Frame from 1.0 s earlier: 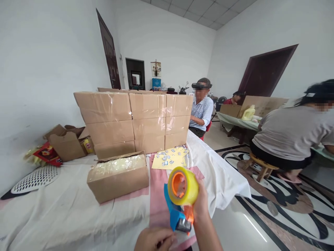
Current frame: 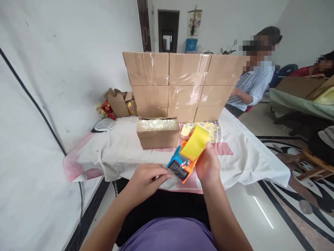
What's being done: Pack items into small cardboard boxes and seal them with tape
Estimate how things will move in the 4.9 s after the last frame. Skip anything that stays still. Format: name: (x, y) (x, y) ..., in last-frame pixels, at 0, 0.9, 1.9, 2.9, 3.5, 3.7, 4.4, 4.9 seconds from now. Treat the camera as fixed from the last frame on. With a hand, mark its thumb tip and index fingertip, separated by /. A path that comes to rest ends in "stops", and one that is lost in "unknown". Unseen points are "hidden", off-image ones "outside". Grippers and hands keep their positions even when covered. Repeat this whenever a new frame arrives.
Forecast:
orange and blue tape dispenser with yellow roll: (189, 153) (220, 153) hidden (218, 148) stops
strip of clear tape: hidden hidden hidden hidden (174, 161) (177, 146) (160, 120) (161, 126)
left hand: (170, 173)/(171, 179) (192, 175)/(185, 191) (199, 196)/(191, 208) unknown
right hand: (206, 138)/(193, 136) (246, 147)/(229, 138) unknown

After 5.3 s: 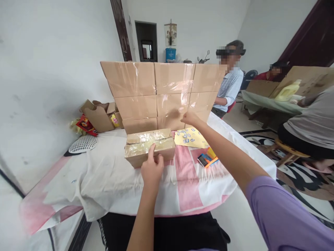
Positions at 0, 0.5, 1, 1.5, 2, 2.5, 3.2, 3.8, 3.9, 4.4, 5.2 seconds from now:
small cardboard box with taped flaps: (150, 147) (147, 145) (146, 146) (146, 146) (139, 148) (133, 146) (133, 145) (136, 143) (135, 143) (137, 139) (137, 141)
small white label sticker: hidden hidden hidden (184, 127) (175, 136) (169, 144) (167, 154) stops
small blue-edged label sticker: hidden hidden hidden hidden hidden (165, 140) (165, 140) (163, 141) (163, 141) (168, 138) (179, 140)
left hand: (158, 155)/(153, 144) (157, 152)/(153, 143) (157, 151)/(153, 143) (156, 151)/(152, 143) (150, 152)/(144, 145) (141, 155)/(137, 144) (139, 153)/(135, 144) (140, 151)/(138, 144) (140, 152)/(137, 144) (143, 149)/(139, 142) (142, 152)/(142, 141)
right hand: (177, 118)/(179, 120) (189, 139)/(188, 137) (186, 137)/(185, 137) (184, 127)/(184, 128) (176, 133)/(175, 138) (170, 143)/(169, 141) (162, 151)/(168, 151) (165, 145)/(169, 146) (165, 145)/(169, 146) (169, 141)/(172, 141) (183, 138)/(181, 137)

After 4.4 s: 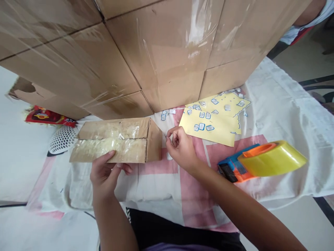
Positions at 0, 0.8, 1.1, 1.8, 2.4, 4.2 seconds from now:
small cardboard box with taped flaps: (116, 141) (113, 145) (112, 148) (114, 150) (114, 146) (112, 145)
small white label sticker: (169, 156) (169, 156) (169, 156) (170, 161) hidden (156, 141)
small blue-edged label sticker: (165, 135) (189, 131) stops
left hand: (123, 164)/(112, 154) (123, 167)/(115, 157) (123, 170)/(112, 162) (123, 171)/(112, 164) (123, 169)/(111, 161) (127, 163)/(110, 157)
right hand: (169, 141)/(174, 142) (196, 129)/(192, 126) (177, 141)/(174, 139) (175, 158)/(172, 162) (175, 159)/(170, 163) (161, 165)/(152, 142)

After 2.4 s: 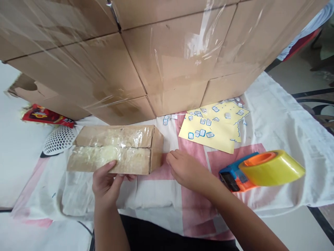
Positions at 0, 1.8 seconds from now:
left hand: (124, 173)/(113, 165) (127, 167)/(110, 160)
right hand: (177, 165)/(172, 169) (163, 170)/(155, 146)

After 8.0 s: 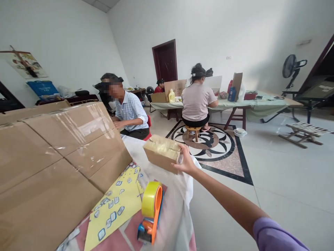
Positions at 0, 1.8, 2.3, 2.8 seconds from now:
small cardboard box with taped flaps: (163, 153) (119, 153) stops
right hand: (172, 164)/(179, 144) (159, 197)/(163, 190) outside outside

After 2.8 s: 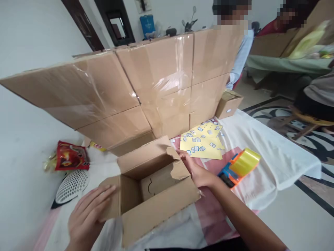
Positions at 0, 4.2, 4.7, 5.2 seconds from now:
small cardboard box with torn flap: (149, 187) (151, 158) (154, 165) (157, 173)
right hand: (181, 189)/(176, 158) (177, 168)/(176, 159) unknown

